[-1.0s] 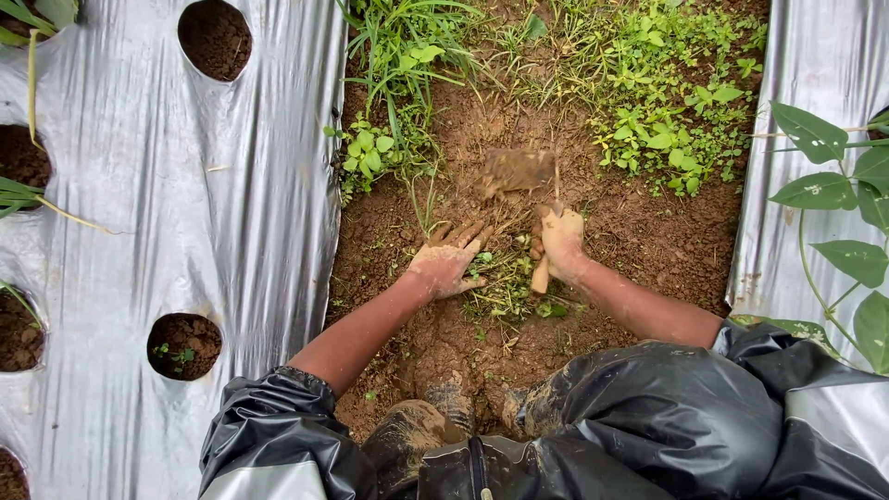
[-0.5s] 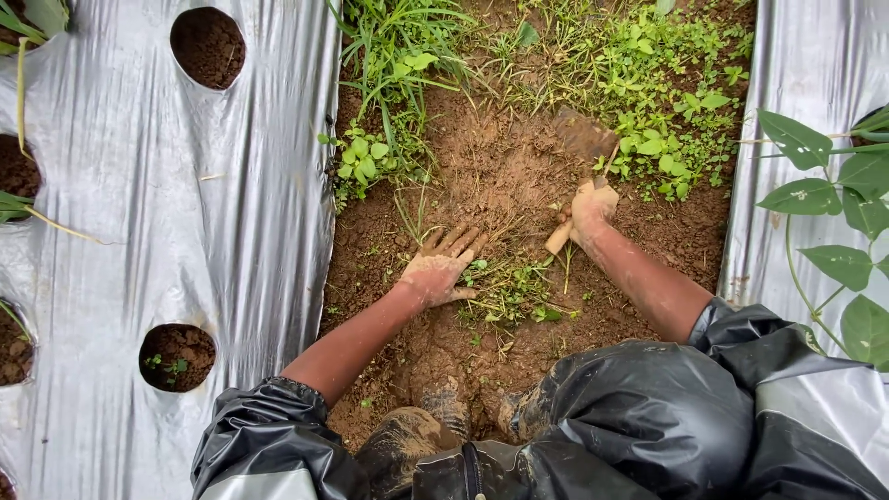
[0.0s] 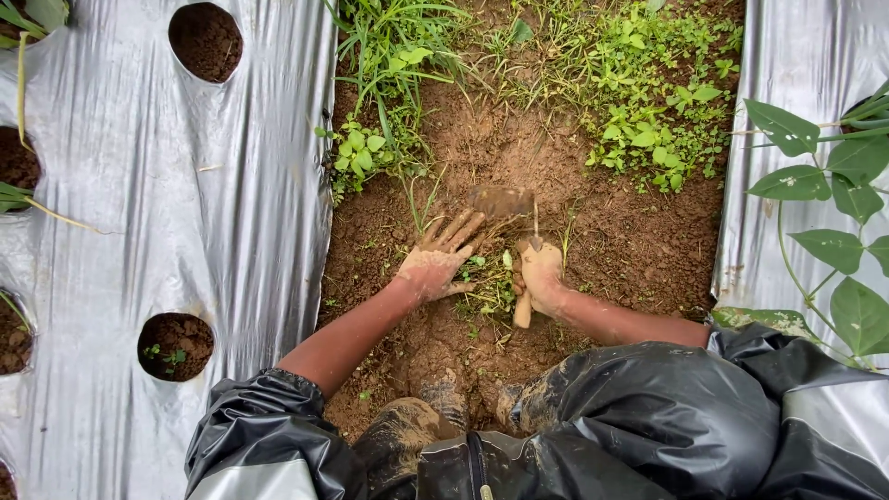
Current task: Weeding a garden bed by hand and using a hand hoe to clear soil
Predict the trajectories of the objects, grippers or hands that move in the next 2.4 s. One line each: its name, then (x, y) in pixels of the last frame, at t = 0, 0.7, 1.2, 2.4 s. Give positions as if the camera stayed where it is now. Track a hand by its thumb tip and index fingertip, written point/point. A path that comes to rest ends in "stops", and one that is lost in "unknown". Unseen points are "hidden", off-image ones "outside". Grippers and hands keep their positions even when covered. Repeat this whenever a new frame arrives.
hand hoe with wooden handle: (536, 236) (535, 222) (568, 203) (598, 195)
clump of uprooted weeds: (490, 282) (491, 283) (502, 281) (516, 237)
left hand: (476, 288)/(488, 232) (468, 291)/(481, 239) (490, 297)/(466, 225) (499, 260)/(507, 195)
right hand: (520, 248)/(515, 251) (516, 224)/(523, 233) (551, 204)/(557, 209) (577, 195)/(581, 202)

